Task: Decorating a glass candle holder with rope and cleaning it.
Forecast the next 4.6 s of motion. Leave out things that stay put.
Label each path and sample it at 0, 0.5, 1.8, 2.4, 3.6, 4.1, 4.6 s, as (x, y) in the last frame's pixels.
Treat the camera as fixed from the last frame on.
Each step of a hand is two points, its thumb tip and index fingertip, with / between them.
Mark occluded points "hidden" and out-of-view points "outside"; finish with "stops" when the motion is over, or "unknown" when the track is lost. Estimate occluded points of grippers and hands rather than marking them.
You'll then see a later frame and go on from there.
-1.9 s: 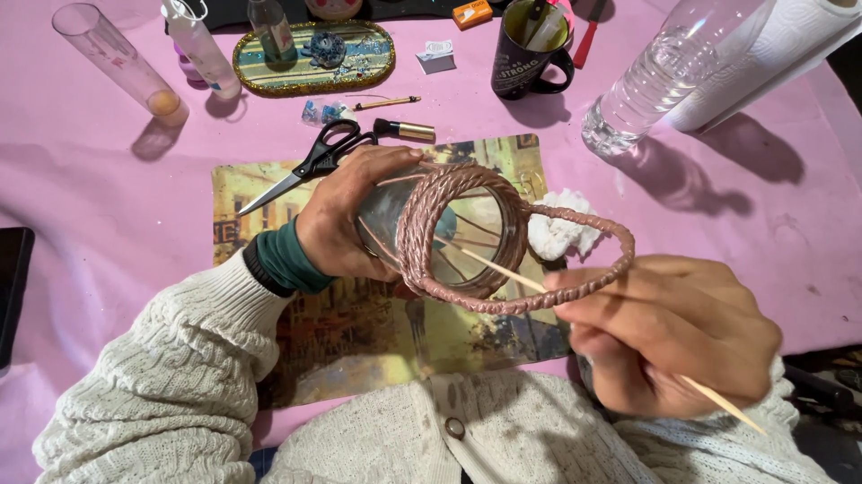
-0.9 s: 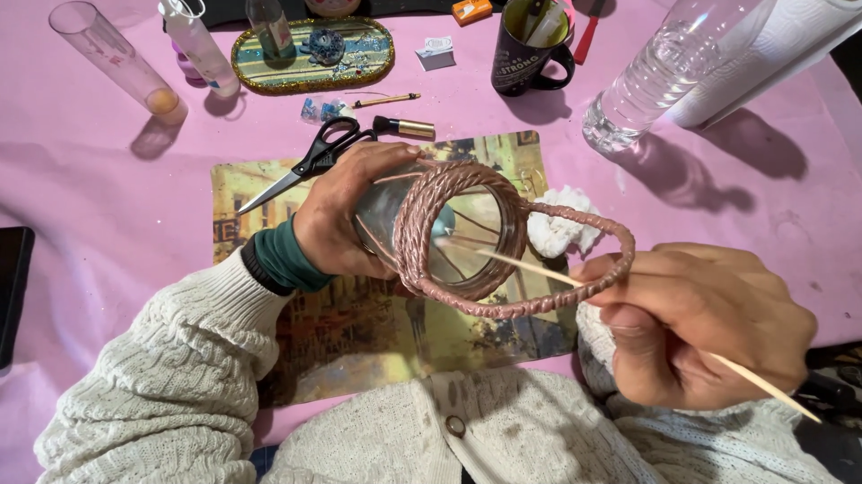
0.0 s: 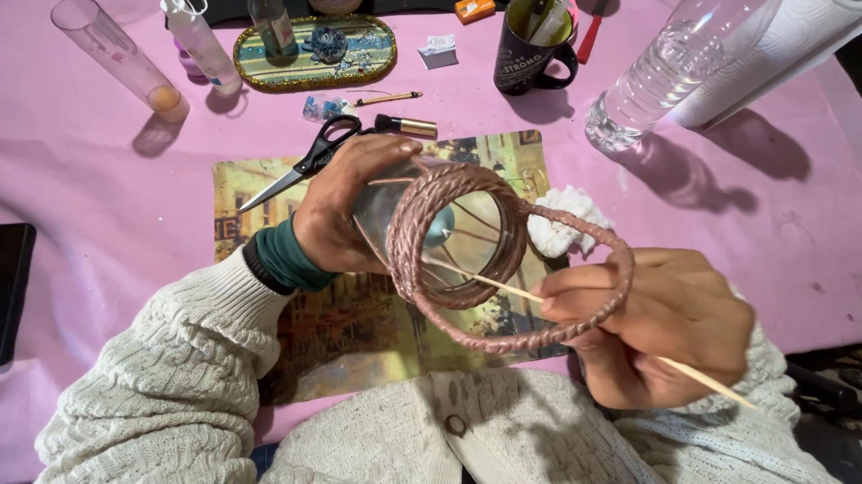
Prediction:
rope-decorated glass candle holder: (435, 230) (432, 232) (436, 234) (429, 222) (428, 229) (411, 212) (382, 190)
cotton-tipped wooden skewer: (566, 309) (517, 271) (501, 253) (496, 264) (483, 269) (477, 296) (494, 303)
left hand: (417, 264)/(407, 149) (414, 240)/(399, 153) (418, 245)/(404, 155) (419, 239)/(396, 140) (418, 229)/(401, 152) (398, 187)/(371, 150) (365, 153)/(329, 133)
right hand: (568, 317)/(559, 311) (497, 290)/(509, 281) (537, 293)/(513, 273) (505, 288)/(510, 279) (503, 283)/(499, 283) (496, 337)/(492, 319) (532, 359)/(531, 339)

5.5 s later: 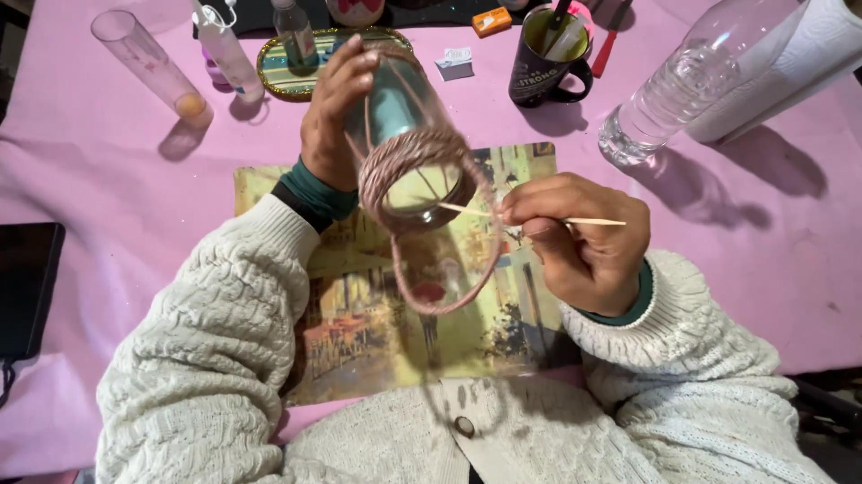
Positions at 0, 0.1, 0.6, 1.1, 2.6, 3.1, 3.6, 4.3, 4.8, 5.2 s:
rope-decorated glass candle holder: (401, 136) (405, 146) (389, 140) (393, 148) (394, 150) (392, 145) (396, 143) (391, 138) (381, 136) (382, 136)
cotton-tipped wooden skewer: (512, 218) (482, 210) (451, 232) (449, 238) (477, 257) (469, 265) (437, 243) (443, 245) (495, 250) (490, 238)
left hand: (418, 122)/(372, 80) (411, 124)/(376, 94) (405, 123)/(352, 90) (408, 127)/(359, 97) (401, 123)/(364, 100) (400, 121)/(360, 97) (398, 121)/(364, 96) (398, 119)/(357, 90) (395, 114)/(343, 86) (392, 114)/(344, 87)
right hand: (520, 218)/(515, 218) (490, 207)/(487, 212) (469, 240)/(466, 242) (467, 245)/(457, 242) (500, 276)/(493, 268) (484, 279)/(485, 275) (453, 267)/(445, 254) (466, 257)/(451, 251) (532, 261)/(516, 258) (527, 251)/(514, 249)

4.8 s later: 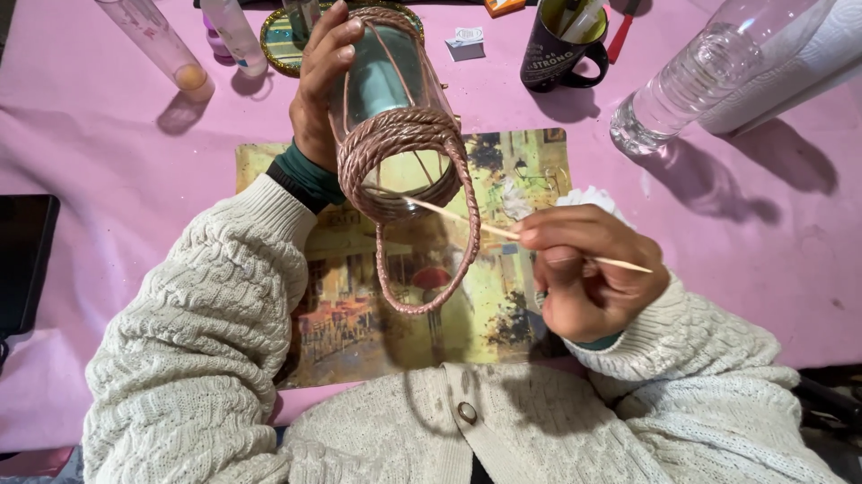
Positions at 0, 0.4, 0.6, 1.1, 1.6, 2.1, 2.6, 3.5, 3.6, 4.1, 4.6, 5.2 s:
rope-decorated glass candle holder: (392, 116) (394, 116) (394, 117) (398, 116) (384, 103) (391, 120) (389, 118) (378, 105) (377, 104) (374, 97) (391, 148) (410, 161)
cotton-tipped wooden skewer: (512, 235) (507, 223) (498, 230) (521, 218) (585, 186) (510, 214) (511, 212) (494, 214) (503, 215) (550, 186) (677, 145) (643, 136)
left hand: (407, 94)/(355, 60) (404, 93)/(357, 62) (406, 93)/(357, 63) (402, 91)/(359, 61) (390, 81)/(344, 47) (393, 92)/(352, 64) (390, 87)/(347, 62) (392, 76)/(332, 49) (391, 77)/(332, 49) (402, 87)/(326, 42) (392, 249)/(387, 112) (439, 236)/(399, 155)
right hand: (551, 248)/(533, 244) (545, 238)/(532, 236) (529, 242)/(519, 243) (543, 229)/(533, 223) (696, 186)/(658, 191) (570, 224)/(546, 215) (571, 222)/(549, 214) (543, 234)/(526, 218) (566, 236)/(544, 233) (667, 175)/(632, 186) (843, 110)/(768, 132) (794, 92)/(732, 121)

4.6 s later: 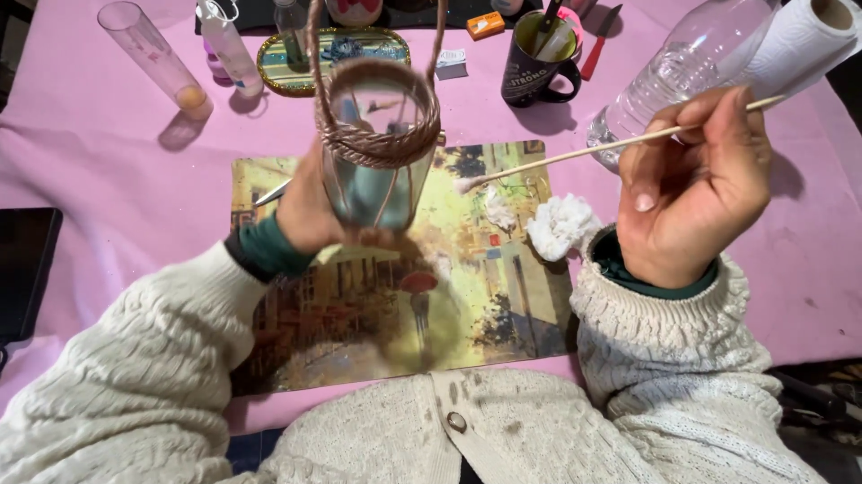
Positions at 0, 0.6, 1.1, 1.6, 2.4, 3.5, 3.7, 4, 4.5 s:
rope-decorated glass candle holder: (376, 155) (396, 169) (397, 178) (397, 185) (397, 185) (439, 252) (448, 240) (440, 189) (454, 209)
cotton-tipped wooden skewer: (620, 142) (594, 137) (587, 151) (525, 284) (655, 171) (597, 90) (564, 121) (542, 84) (521, 129)
left hand: (378, 248)/(373, 123) (425, 239)/(387, 164) (406, 211)/(377, 154) (430, 327)/(431, 304) (294, 154)/(301, 160) (415, 232)/(455, 219) (428, 232)/(469, 175) (425, 155)/(458, 150) (448, 198)/(471, 146)
right hand: (748, 107)/(692, 129) (712, 95)/(665, 121) (673, 111)/(639, 135) (551, 280)/(544, 286) (763, 132)/(723, 134) (710, 50)/(689, 54) (608, 56)/(585, 83) (618, 6)/(607, 22) (581, 50)/(565, 64)

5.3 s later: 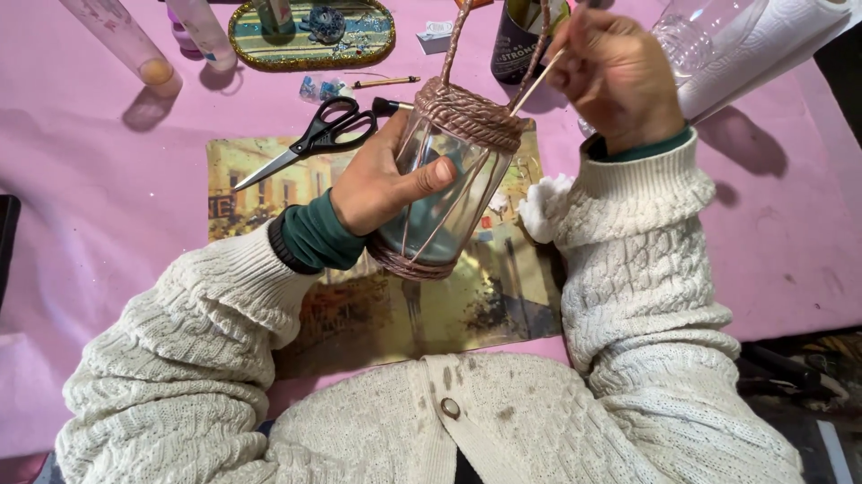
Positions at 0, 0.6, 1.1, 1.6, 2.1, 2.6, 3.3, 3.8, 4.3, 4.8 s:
rope-decorated glass candle holder: (439, 181) (433, 173) (427, 169) (418, 171) (425, 169) (416, 128) (440, 187) stops
cotton-tipped wooden skewer: (515, 110) (503, 109) (498, 109) (495, 102) (486, 106) (484, 115) (507, 185) (505, 197) (508, 183) (507, 179)
left hand: (447, 175)/(447, 122) (442, 163)/(433, 115) (434, 155)/(427, 117) (415, 134)/(444, 129) (389, 99)/(461, 118) (337, 98)/(360, 92) (411, 256)/(380, 141) (414, 255)/(386, 150) (423, 258)/(395, 154) (415, 255)/(381, 149)
right hand: (577, 15)/(575, 31) (536, 50)/(530, 78) (532, 53)/(529, 75) (522, 81)/(508, 92) (502, 81)/(489, 100) (502, 89)/(495, 96) (536, 198)/(530, 200) (546, 205)/(547, 199) (538, 194)/(538, 185) (555, 196)/(549, 182)

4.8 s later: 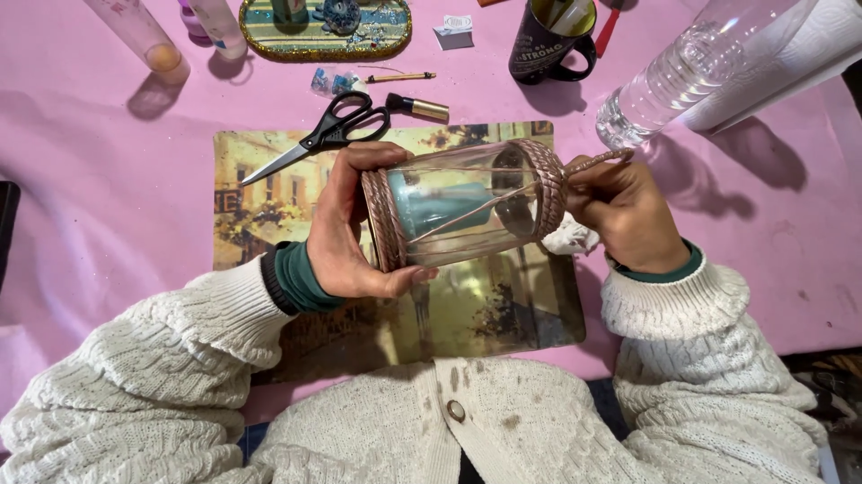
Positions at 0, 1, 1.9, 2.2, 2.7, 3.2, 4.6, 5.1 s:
cotton-tipped wooden skewer: (523, 190) (521, 215) (521, 217) (522, 211) (524, 221) (525, 215) (521, 203) (517, 198)
left hand: (429, 272)/(397, 159) (431, 278)/(405, 165) (434, 287)/(417, 179) (434, 289)/(419, 179) (433, 291)/(417, 180) (433, 290)/(414, 179) (432, 285)/(412, 170) (431, 268)/(404, 161)
right hand: (572, 209)/(567, 195) (556, 236)/(555, 225) (533, 226)/(532, 209) (540, 226)/(544, 213) (545, 222)/(539, 201) (544, 222)/(544, 206) (534, 215)/(522, 191) (519, 212)/(530, 212)

